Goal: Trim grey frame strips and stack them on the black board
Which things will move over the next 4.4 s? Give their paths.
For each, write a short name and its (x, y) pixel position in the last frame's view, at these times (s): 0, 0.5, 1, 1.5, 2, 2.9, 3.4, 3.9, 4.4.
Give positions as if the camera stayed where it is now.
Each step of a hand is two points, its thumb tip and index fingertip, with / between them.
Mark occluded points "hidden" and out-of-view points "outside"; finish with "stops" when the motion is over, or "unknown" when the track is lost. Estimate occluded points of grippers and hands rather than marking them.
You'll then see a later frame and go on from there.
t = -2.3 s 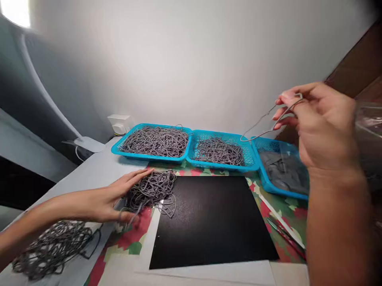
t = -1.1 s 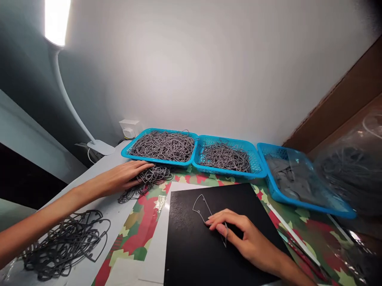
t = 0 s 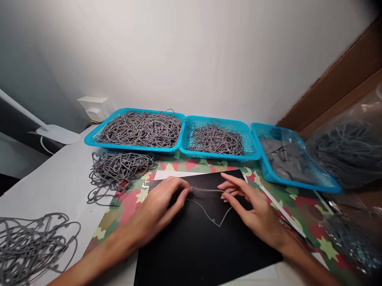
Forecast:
grey rectangular frame strip: (210, 205) (207, 226) (208, 226) (208, 223) (207, 222) (205, 221) (205, 220) (206, 217) (205, 214)
tangled bunch of grey strips: (119, 172) (119, 172) (119, 172) (119, 172) (122, 164) (127, 167) stops
left hand: (185, 191)/(191, 193) (183, 211)/(177, 217) (167, 205)/(162, 208) (116, 196)/(115, 200) (119, 143)/(118, 145) (184, 196)/(180, 196) (186, 206)/(180, 212) (166, 198)/(161, 197) unknown
right hand: (227, 195)/(221, 175) (228, 198)/(224, 200) (223, 197)/(227, 205) (225, 193)/(228, 201) (225, 192)/(227, 201) (225, 189)/(227, 197) (227, 188)/(229, 196) (226, 189)/(223, 189) (226, 189)/(222, 190)

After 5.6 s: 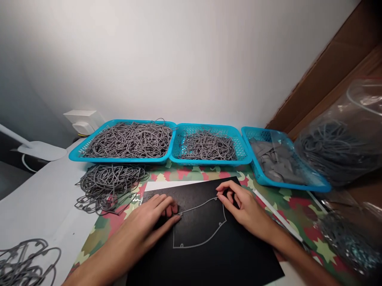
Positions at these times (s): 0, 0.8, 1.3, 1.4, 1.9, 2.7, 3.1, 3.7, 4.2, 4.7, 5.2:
grey rectangular frame strip: (199, 224) (198, 219) (198, 210) (198, 210) (198, 211) (197, 207) stops
grey rectangular frame strip: hidden hidden hidden hidden hidden hidden hidden (89, 191) (189, 250) (202, 266) (206, 274)
left hand: (179, 215)/(176, 216) (172, 210)/(172, 215) (172, 202)/(177, 202) (173, 203)/(177, 204) (174, 205)/(177, 201) (128, 181)/(127, 182) (113, 170)/(104, 176) (92, 167)/(89, 175) (179, 233)/(178, 246) (176, 264)/(166, 277) (188, 276)/(190, 242)
right hand: (220, 194)/(217, 194) (221, 193)/(217, 194) (221, 193)/(218, 191) (221, 193)/(217, 191) (220, 195)/(214, 193) (211, 208)/(213, 184) (218, 200)/(216, 186) (246, 186)/(233, 193) (189, 229)/(186, 212) (212, 262)/(223, 270) (197, 253)/(191, 258)

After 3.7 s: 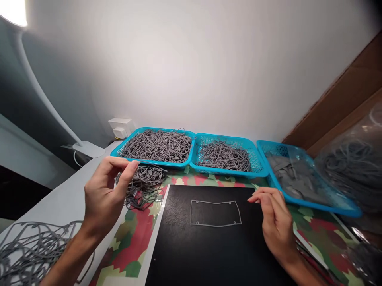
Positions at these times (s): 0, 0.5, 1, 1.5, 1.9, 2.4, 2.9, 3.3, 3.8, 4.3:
grey rectangular frame strip: (133, 184) (214, 245) (223, 267) (225, 278) (217, 265) (214, 232) (214, 215) stops
left hand: (136, 165)/(133, 172) (207, 227)/(208, 237) (202, 257)/(189, 271) (208, 275)/(209, 244) (199, 233)/(193, 241) (197, 213)/(189, 217) (199, 201)/(191, 209) (199, 204)/(192, 211) (198, 202)/(190, 210) (198, 210)/(191, 210)
right hand: (263, 197)/(250, 203) (212, 228)/(208, 213) (232, 264)/(242, 278) (216, 256)/(209, 261) (228, 257)/(223, 250) (238, 214)/(236, 210) (235, 200)/(239, 200) (234, 205)/(236, 207) (238, 200)/(240, 207) (237, 207)/(238, 211)

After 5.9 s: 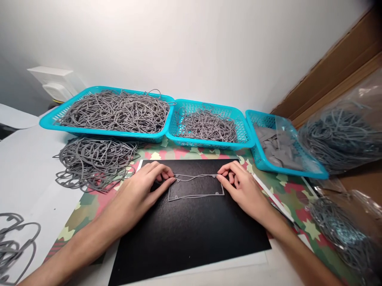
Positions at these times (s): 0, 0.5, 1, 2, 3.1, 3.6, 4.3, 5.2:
grey rectangular frame strip: hidden hidden hidden (90, 164) (195, 244) (193, 237) (205, 237) (207, 259)
left hand: (174, 178)/(171, 180) (171, 174)/(169, 179) (120, 156)/(117, 157) (85, 143)/(87, 149) (183, 240)/(181, 251) (161, 225)/(159, 227) (192, 228)/(197, 215) (177, 247)/(170, 244)
right hand: (219, 174)/(220, 177) (219, 173)/(220, 179) (225, 173)/(222, 176) (224, 176)/(221, 178) (198, 275)/(193, 271) (221, 273)/(216, 246) (231, 246)/(223, 225) (231, 250)/(236, 234)

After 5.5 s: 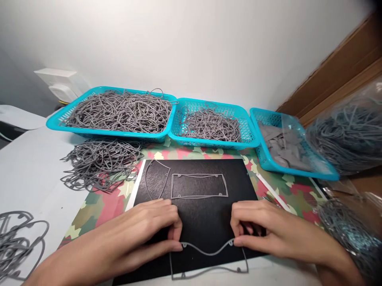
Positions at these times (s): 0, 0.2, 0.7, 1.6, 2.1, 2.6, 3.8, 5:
grey rectangular frame strip: (209, 261) (203, 223) (199, 193) (198, 188) stops
grey rectangular frame strip: (156, 184) (156, 184) (156, 184) (154, 198) (160, 189) (161, 180) (237, 267) (198, 225)
left hand: (176, 240)/(172, 242) (172, 214)/(174, 213) (174, 183)/(171, 185) (159, 174)/(162, 162) (168, 169)/(167, 162) (167, 165)/(167, 170) (253, 239)/(213, 246) (182, 224)/(185, 219)
right hand: (231, 241)/(241, 242) (229, 208)/(232, 210) (224, 177)/(225, 180) (235, 169)/(230, 171) (237, 170)/(233, 172) (233, 171)/(230, 173) outside (228, 210)/(224, 211)

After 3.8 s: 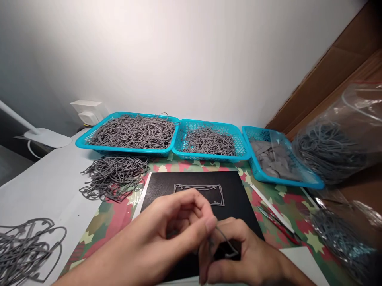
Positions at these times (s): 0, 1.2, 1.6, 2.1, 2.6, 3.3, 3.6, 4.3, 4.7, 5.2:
grey rectangular frame strip: (222, 242) (197, 228) (198, 218) (197, 199) stops
left hand: (230, 216)/(207, 233) (184, 228)/(186, 226) (177, 218)/(180, 226) (177, 189)/(173, 197) (177, 187)/(173, 193) (125, 164)/(122, 168) (124, 162)/(122, 162) (102, 137)/(107, 141) (114, 145)/(116, 149) (115, 182)/(116, 186)
right hand: outside/(203, 282) (223, 214)/(220, 216) (226, 197)/(223, 193) (216, 185)/(218, 187) (220, 186)/(217, 186) (229, 183)/(226, 184) (224, 188)/(223, 186) (229, 188)/(227, 185) stops

